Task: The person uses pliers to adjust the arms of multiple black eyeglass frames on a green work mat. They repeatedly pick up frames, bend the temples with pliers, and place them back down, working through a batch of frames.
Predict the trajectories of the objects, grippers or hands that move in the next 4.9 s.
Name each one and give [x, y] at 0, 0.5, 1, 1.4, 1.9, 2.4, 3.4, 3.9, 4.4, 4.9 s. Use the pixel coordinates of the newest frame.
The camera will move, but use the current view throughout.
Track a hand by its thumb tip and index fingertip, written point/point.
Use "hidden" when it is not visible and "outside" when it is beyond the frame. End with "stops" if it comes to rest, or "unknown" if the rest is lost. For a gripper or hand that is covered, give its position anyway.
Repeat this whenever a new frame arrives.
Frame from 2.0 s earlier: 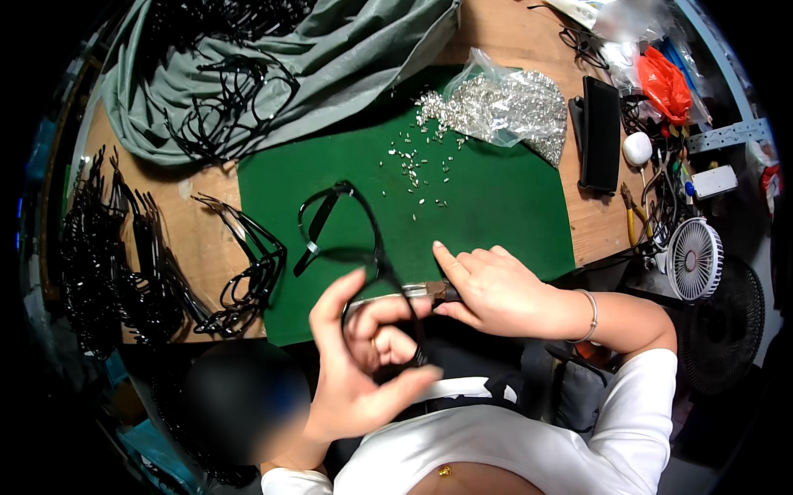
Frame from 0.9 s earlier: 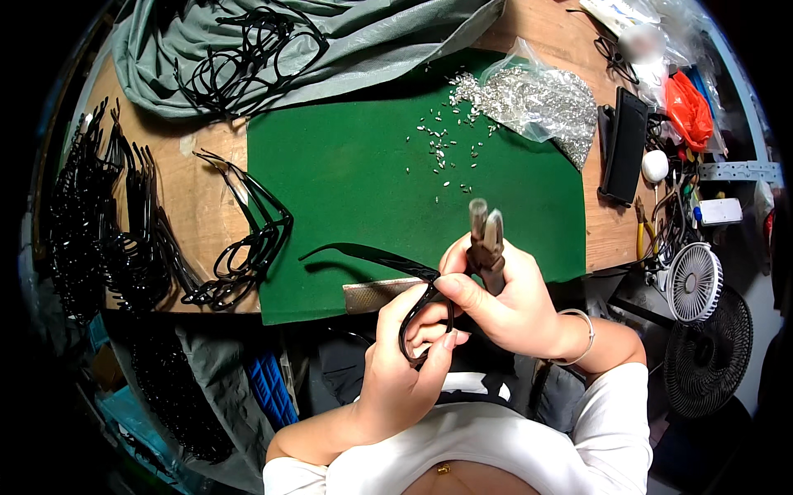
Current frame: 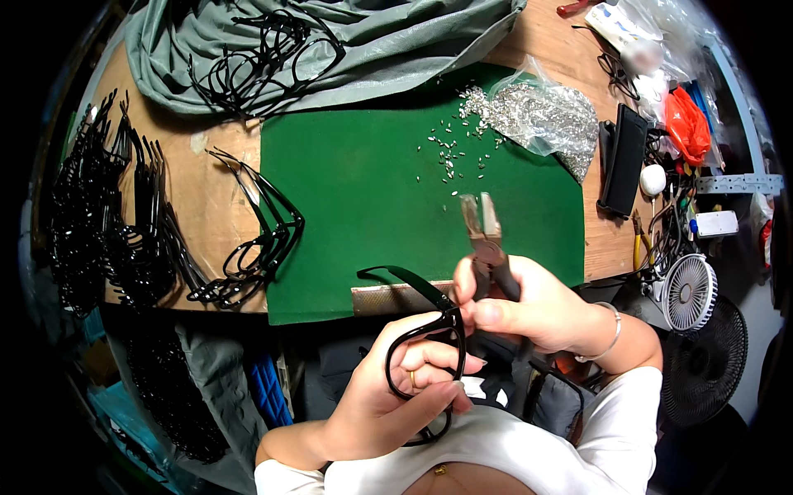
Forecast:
flat-jaw pliers with dark handles: [488, 250] [496, 301] [463, 288] [465, 281] [482, 344] [473, 340] [458, 258] [473, 273] [480, 236] [469, 235]
black eyeglass frame: [440, 340] [434, 348] [431, 353] [435, 352] [422, 359] [428, 360] [279, 236] [281, 244] [283, 252] [283, 252]
black eyeglass frame: hidden hidden hidden hidden hidden hidden hidden [280, 66] [386, 273] [396, 257]
left hand: [447, 390]/[439, 313] [440, 396]/[441, 330] [440, 400]/[443, 338] [445, 393]/[444, 331] [426, 407]/[439, 350] [436, 403]/[448, 346] [283, 247]/[251, 208] [300, 87]/[288, 93] [416, 386]/[359, 306] [452, 374]/[342, 265]
right hand: [467, 313]/[464, 308] [490, 339]/[484, 329] [450, 331]/[456, 326] [447, 327]/[457, 326] [482, 374]/[481, 365] [475, 368]/[492, 349] [456, 286]/[460, 272] [472, 291]/[470, 270] [496, 251]/[490, 224] [482, 256]/[486, 240]

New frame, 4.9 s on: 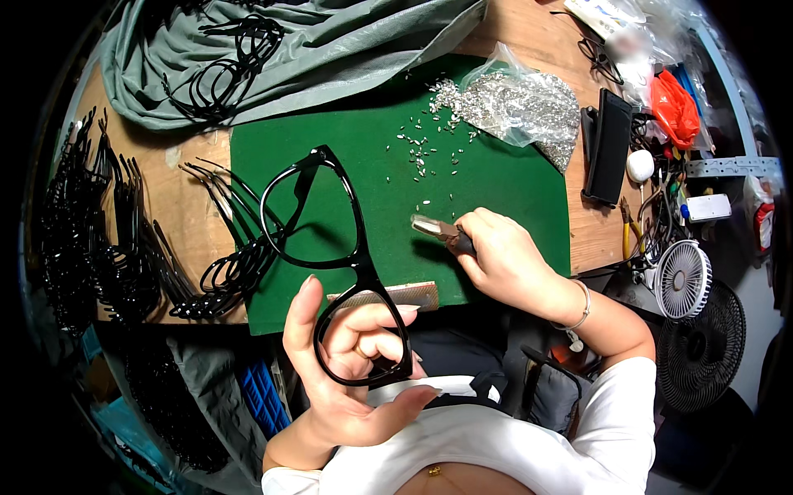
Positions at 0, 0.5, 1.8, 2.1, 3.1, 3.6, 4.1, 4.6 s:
flat-jaw pliers with dark handles: [447, 233] [433, 232] [472, 354] [456, 344] [453, 205] [474, 264] [450, 242] [469, 250]
black eyeglass frame: [362, 264] [376, 233] [386, 239] [384, 235] [417, 318] [418, 309] [422, 325] [431, 327]
left hand: [429, 381]/[305, 276] [444, 346]/[334, 251] [432, 369]/[346, 249] [433, 362]/[347, 246] [425, 402]/[389, 303] [437, 342]/[407, 289] [437, 371]/[420, 303] [446, 375]/[426, 307]
right hand: [463, 254]/[466, 237] [455, 249]/[456, 231] [470, 387]/[463, 366] [457, 373]/[480, 347] [470, 222]/[471, 207] [434, 291]/[442, 285] [430, 292]/[429, 296] [441, 306]/[442, 302]

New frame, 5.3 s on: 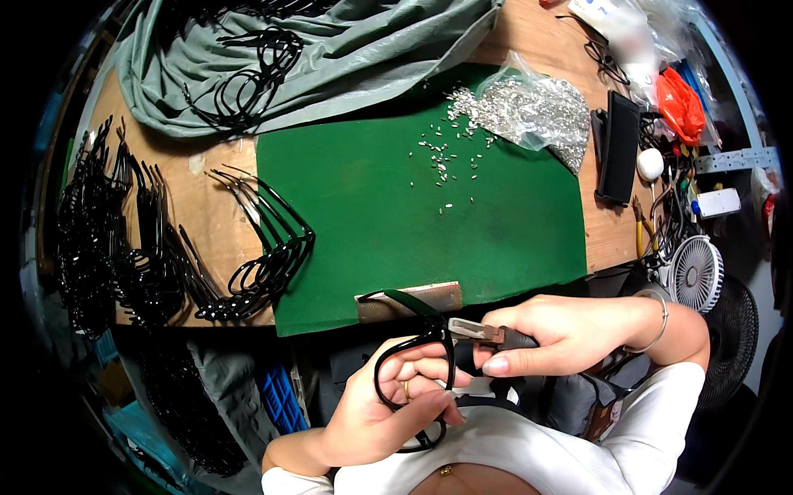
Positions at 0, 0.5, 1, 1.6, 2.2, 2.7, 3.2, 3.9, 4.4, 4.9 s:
flat-jaw pliers with dark handles: [492, 335] [483, 334] [475, 259] [466, 251] [473, 246] [468, 264] [449, 230] [457, 208] [491, 270] [465, 258]
black eyeglass frame: [430, 351] [436, 356] [404, 335] [285, 282] hidden hidden hidden hidden hidden hidden
nested stack of black eyeglass frames: [261, 277] [261, 277] [261, 277] [257, 280] [131, 248] hidden hidden hidden hidden hidden
black eyeglass frame: hidden hidden hidden hidden [251, 98] [263, 81] [316, 143] [343, 277] [379, 234] [408, 224]
black eyeglass frame: hidden hidden hidden hidden hidden [279, 52] [359, 77] [354, 85] stops
left hand: [437, 399]/[439, 341] [442, 400]/[445, 342] [425, 375]/[410, 307] [287, 282]/[259, 258] [129, 246]/[129, 225] [272, 92]/[257, 84] [320, 109]/[310, 122] [407, 356]/[301, 288] [447, 312]/[360, 254] [462, 325]/[378, 242]
right hand: [490, 369]/[488, 358] [481, 363]/[500, 338] [466, 287]/[470, 269] [463, 279]/[470, 263] [463, 274]/[472, 263] [462, 286]/[466, 269] [469, 236]/[463, 203] [470, 225]/[478, 213] [450, 303]/[457, 286] [449, 308]/[455, 307]

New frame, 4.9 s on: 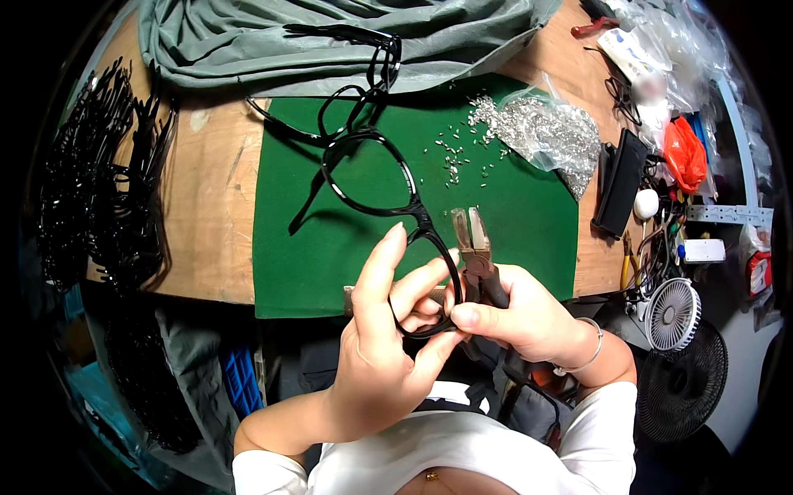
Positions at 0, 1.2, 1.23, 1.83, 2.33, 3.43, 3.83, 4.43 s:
flat-jaw pliers with dark handles: [477, 262] [479, 302] [480, 301] [480, 302] [483, 320] [438, 349] [479, 218] [463, 193]
black eyeglass frame: [420, 219] [407, 236] [406, 234] [405, 233] [366, 249] [379, 244] [364, 288] [404, 318]
left hand: [460, 330]/[393, 232] [446, 368]/[366, 248] [446, 368]/[364, 247] [440, 358]/[366, 248] [417, 384]/[317, 253] [410, 366]/[339, 248] [399, 373]/[346, 292] [412, 345]/[407, 327]
right hand: [456, 311]/[457, 310] [444, 346]/[439, 339] [445, 347]/[440, 338] [445, 341]/[433, 329] [467, 377]/[453, 349] [448, 385]/[456, 351] [475, 243]/[478, 231] [467, 218]/[474, 207]

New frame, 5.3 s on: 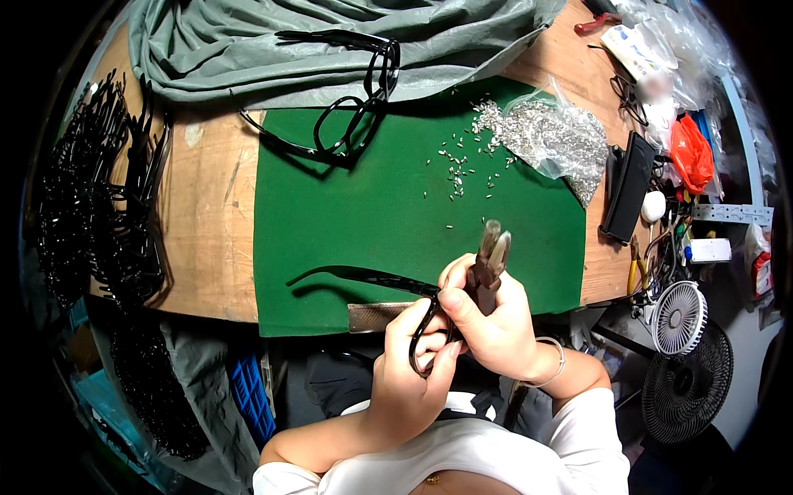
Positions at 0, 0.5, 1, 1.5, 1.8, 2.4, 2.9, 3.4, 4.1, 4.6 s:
flat-jaw pliers with dark handles: [487, 273] [462, 274] [481, 370] [456, 363] [468, 321] [443, 297] [452, 209] [440, 222] [489, 274] [475, 210]
black eyeglass frame: [434, 314] [435, 353] [409, 383] [409, 384] [408, 376] [254, 248] stops
black eyeglass frame: [347, 129] [347, 129] [347, 129] [347, 129] [347, 129] [347, 129] [427, 83] [408, 285] [397, 249] [306, 183]
left hand: [449, 348]/[423, 297] [443, 405]/[435, 330] [414, 430]/[430, 377] [419, 422]/[427, 373] [415, 418]/[425, 363] [279, 171]/[275, 132] [321, 189]/[338, 143] [444, 392]/[352, 290] [458, 345]/[377, 273] [404, 310]/[269, 203]
right hand: [441, 292]/[448, 290] [448, 318]/[444, 326] [477, 399]/[473, 390] [454, 389]/[480, 366] [465, 356]/[472, 338] [448, 314]/[450, 296] [466, 233]/[468, 222] [459, 240]/[466, 227] [464, 328]/[462, 327] [483, 231]/[479, 198]

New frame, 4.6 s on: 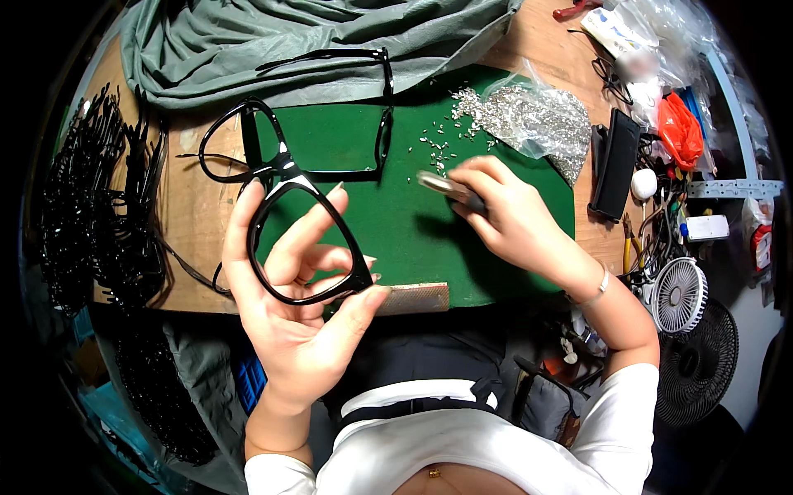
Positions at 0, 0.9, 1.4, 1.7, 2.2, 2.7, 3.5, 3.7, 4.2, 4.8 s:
flat-jaw pliers with dark handles: [457, 192] [311, 318] [334, 290] [505, 262] [480, 239] [474, 350] [454, 259] [467, 264] [450, 225] [477, 243]
black eyeglass frame: [286, 170] [90, 317] [120, 311] [398, 208] [404, 206] [397, 228] [387, 226] [380, 307] [406, 316] [426, 307]
left hand: [384, 283]/[254, 190] [237, 449]/[92, 332] [316, 427]/[123, 332] [447, 309]/[369, 228] [456, 306]/[377, 222] [436, 363]/[352, 234] [431, 345]/[361, 234] [415, 393]/[363, 309] [408, 377]/[404, 336] [443, 348]/[421, 292]
right hand: [466, 212]/[459, 179] [345, 311]/[345, 305] [373, 288]/[373, 278] [464, 290]/[466, 285] [457, 287]/[450, 283] [468, 378]/[458, 360] [460, 278]/[463, 235] [476, 278]/[478, 236] [469, 244]/[470, 229] [436, 282]/[439, 283]

